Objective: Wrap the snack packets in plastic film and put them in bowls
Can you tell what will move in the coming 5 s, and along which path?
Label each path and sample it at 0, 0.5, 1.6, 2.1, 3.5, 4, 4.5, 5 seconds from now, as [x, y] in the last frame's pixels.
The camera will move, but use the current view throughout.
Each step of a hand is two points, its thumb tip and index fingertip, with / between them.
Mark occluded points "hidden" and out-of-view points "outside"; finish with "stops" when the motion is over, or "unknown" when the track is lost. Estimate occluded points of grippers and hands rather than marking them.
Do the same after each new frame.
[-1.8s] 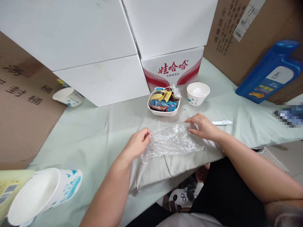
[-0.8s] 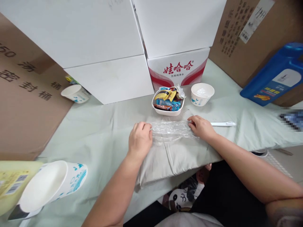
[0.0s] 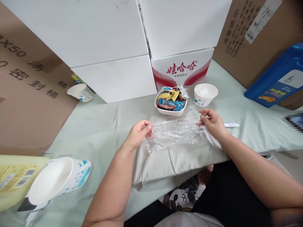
clear plastic film: [175, 134] [173, 138] [176, 138] [173, 140] [174, 136] [180, 137] [175, 135] [173, 132]
left hand: [152, 126]/[151, 128] [152, 136]/[152, 137] [156, 139]/[155, 139] [154, 145]/[154, 143] [160, 133]/[165, 128] [174, 155]/[176, 136] [163, 149]/[162, 144] [150, 148]/[152, 150]
right hand: [199, 115]/[199, 112] [195, 121]/[191, 118] [199, 117]/[197, 113] [193, 121]/[190, 117] [187, 146]/[179, 142] [191, 131]/[187, 129] [194, 149]/[189, 142] [201, 138]/[199, 139]

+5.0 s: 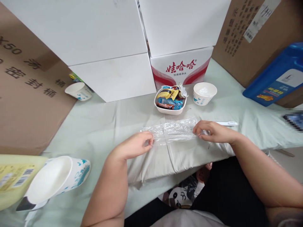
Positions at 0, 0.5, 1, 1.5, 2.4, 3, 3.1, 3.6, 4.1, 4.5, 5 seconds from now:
clear plastic film: [173, 131] [170, 130] [168, 130] [178, 136] [177, 142] [177, 146] [178, 147] [179, 143] [176, 138] stops
left hand: [150, 146]/[151, 148] [149, 132]/[150, 132] [144, 130]/[145, 128] [169, 143]/[169, 129] [187, 173]/[188, 162] [173, 145]/[176, 146] [171, 140]/[175, 141] [168, 140]/[174, 141] [169, 137]/[172, 132] [175, 151]/[179, 151] [176, 147]/[175, 148]
right hand: [200, 137]/[198, 138] [191, 121]/[191, 122] [190, 120]/[191, 118] [192, 134]/[190, 131] [179, 135]/[181, 136] [175, 134]/[176, 134] [176, 134]/[176, 134] [183, 142]/[182, 135] [180, 136]/[175, 132] [179, 136]/[175, 132] [181, 135]/[179, 124]

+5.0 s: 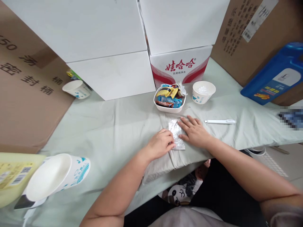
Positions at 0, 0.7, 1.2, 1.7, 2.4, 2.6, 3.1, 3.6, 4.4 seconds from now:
white paper cup with teal print: [203, 92] [203, 92] [203, 92] [203, 92] [203, 92] [203, 92] [203, 92] [201, 92] [214, 67]
left hand: [175, 144]/[174, 146] [172, 135]/[169, 127] [168, 139]/[174, 142] [172, 137]/[168, 144] [168, 131]/[168, 129] [170, 133]/[173, 132] [162, 130]/[166, 129] stops
right hand: [180, 133]/[179, 122] [180, 131]/[180, 128] [181, 139]/[177, 137] [176, 147]/[175, 137] [177, 130]/[180, 129] [179, 128]/[181, 127] [182, 129]/[177, 131] [193, 90]/[198, 94] [202, 85]/[205, 77]

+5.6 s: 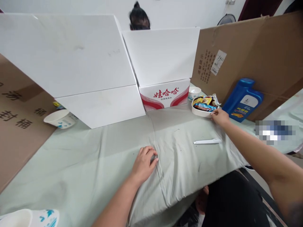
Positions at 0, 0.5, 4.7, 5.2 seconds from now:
white square bowl of snacks: [205, 106] [196, 92] [196, 92] hidden
clear round plastic bowl: hidden hidden [121, 159] [91, 167]
pile of assorted snack packets: hidden hidden [116, 151] [83, 165]
yellow snack packets: hidden hidden [120, 129] [95, 135]
dark red snack packet: hidden hidden [121, 142] [80, 162]
left hand: [155, 158]/[157, 156] [152, 153]/[154, 150] [107, 154]/[102, 158] [51, 172]/[80, 156]
right hand: [211, 114]/[211, 112] [165, 120]/[164, 115] unknown

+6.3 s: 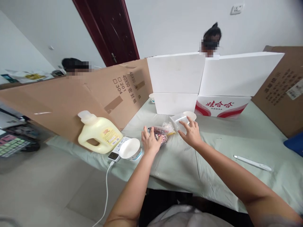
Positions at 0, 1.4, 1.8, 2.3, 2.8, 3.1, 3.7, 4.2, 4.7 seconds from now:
clear round plastic bowl: [180, 122] [211, 125] stops
white paper cup with teal print: [190, 117] [186, 110] [250, 128] [244, 133] stops
white utility knife: [253, 163] [253, 163] [253, 163] [253, 163] [253, 163] [253, 163] [245, 159] [222, 154] [214, 153]
pile of assorted snack packets: [159, 135] [156, 137] [156, 140] [163, 136] [163, 140] [162, 142] [159, 142] stops
yellow snack packets: [170, 133] [170, 133] [170, 133] [170, 133] [172, 128] [173, 125] [213, 156] [209, 155] [210, 152]
clear plastic film: [168, 127] [168, 127] [168, 127] [168, 127] [171, 123] [172, 121] [211, 160] [208, 163] [207, 164]
left hand: [160, 135]/[152, 127] [155, 139]/[145, 133] [153, 147]/[144, 142] [163, 132]/[155, 123] unknown
right hand: [179, 130]/[180, 122] [191, 118]/[190, 117] [246, 131]/[246, 131] [242, 149]/[244, 144] [253, 173]/[252, 168] [247, 171]/[247, 167] [243, 164]/[241, 161] [221, 163]/[218, 160] [216, 162]/[209, 157]

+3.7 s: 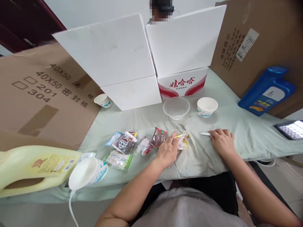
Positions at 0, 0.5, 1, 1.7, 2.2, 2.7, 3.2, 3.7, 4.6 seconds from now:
white utility knife: [207, 134] [186, 138] [176, 141] [220, 140] stops
yellow snack packets: [182, 141] [178, 140] [176, 140] [174, 143] [174, 143] [174, 143] [172, 143] [185, 111] [175, 109]
clear plastic film: [183, 143] [181, 147] [179, 149] [179, 146] [172, 143] [172, 144] [170, 146] [178, 140] [180, 146]
dark red snack packet: [159, 137] [159, 137] [159, 137] [160, 140] [147, 125] [144, 124] stops
red and white snack packet: [145, 146] [145, 146] [145, 146] [137, 137] [132, 131] [138, 135] stops
left hand: [175, 147]/[180, 140] [176, 148]/[183, 139] [175, 149]/[176, 145] [159, 151]/[158, 134] [147, 128]/[144, 121] [169, 156]/[171, 156] [169, 151]/[164, 136] [171, 156]/[166, 139] [163, 170]/[163, 167]
right hand: [210, 136]/[208, 133] [191, 143]/[190, 140] [186, 144]/[180, 141] [196, 143]/[193, 137] [185, 148]/[182, 141] [188, 143]/[188, 143] [175, 152]/[170, 136] [184, 118]/[185, 105] [197, 160]/[195, 162]

